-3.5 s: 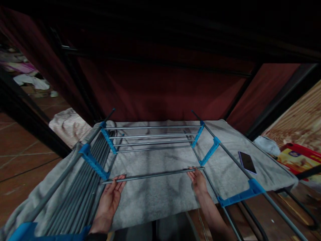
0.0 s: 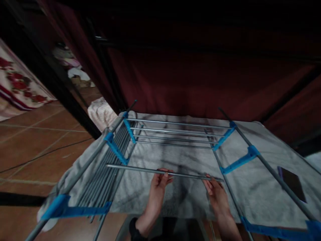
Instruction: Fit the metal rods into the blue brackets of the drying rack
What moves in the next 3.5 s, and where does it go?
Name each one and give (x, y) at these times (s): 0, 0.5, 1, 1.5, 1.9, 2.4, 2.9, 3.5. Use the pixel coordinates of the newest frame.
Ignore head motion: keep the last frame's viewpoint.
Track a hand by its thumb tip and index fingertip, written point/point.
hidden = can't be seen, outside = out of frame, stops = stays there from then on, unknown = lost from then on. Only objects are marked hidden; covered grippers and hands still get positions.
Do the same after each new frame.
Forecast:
gray metal rod: (166, 173) (154, 152) (159, 109) (222, 165) (190, 171) (170, 174) stops
left hand: (169, 173)/(166, 172) (178, 170)/(181, 167) (170, 160)/(174, 155) (174, 169)/(180, 164) (164, 174)/(170, 169) (156, 176)/(163, 172) (155, 175)/(159, 173) (146, 173)/(148, 171)

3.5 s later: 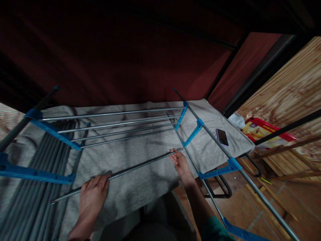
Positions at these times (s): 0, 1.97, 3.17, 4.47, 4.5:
gray metal rod: (135, 167) (141, 168) (142, 165) (132, 169) (133, 169)
left hand: (106, 180)/(110, 176) (94, 188)/(100, 180) (111, 184)/(105, 174) (86, 180)/(83, 183) (87, 179)/(83, 182)
right hand: (174, 151)/(176, 151) (182, 154)/(182, 154) (181, 154)/(182, 154) (180, 158)/(185, 154) (180, 158)/(185, 154)

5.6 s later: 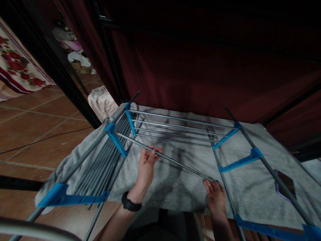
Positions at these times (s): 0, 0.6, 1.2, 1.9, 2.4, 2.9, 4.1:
gray metal rod: (168, 159) (152, 149) (144, 144) (142, 135) (153, 124) (173, 118) (165, 162)
left hand: (156, 150)/(153, 148) (158, 149)/(155, 146) (160, 151)/(156, 146) (165, 155)/(161, 147) (168, 160)/(167, 152) (164, 160)/(164, 153) (144, 167)/(149, 164)
right hand: (216, 185)/(217, 183) (202, 177)/(201, 173) (192, 176)/(190, 173) (178, 178)/(173, 176) (171, 182)/(166, 177) (175, 181)/(167, 178) (195, 165)/(195, 162)

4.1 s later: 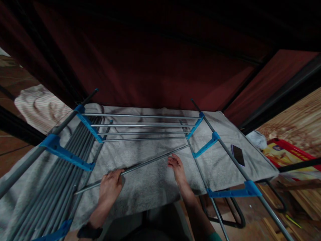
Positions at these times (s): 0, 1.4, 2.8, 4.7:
gray metal rod: (142, 164) (146, 161) (148, 149) (148, 150)
left hand: (119, 177)/(124, 172) (114, 176)/(118, 171) (108, 152)/(104, 148) (115, 151)/(109, 152)
right hand: (171, 160)/(172, 156) (178, 147)/(180, 149) (177, 146)/(179, 147) (176, 149)/(177, 150)

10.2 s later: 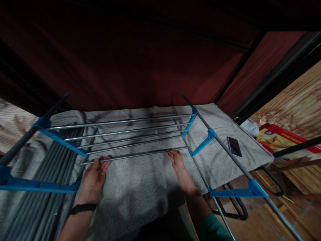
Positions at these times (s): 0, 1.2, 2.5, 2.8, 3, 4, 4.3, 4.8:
left hand: (99, 161)/(100, 160) (95, 159)/(98, 161) (98, 164)/(100, 162) (105, 163)/(103, 165) (109, 163)/(104, 168) (103, 164)/(103, 167) (103, 166)/(103, 167) (108, 164)/(109, 167)

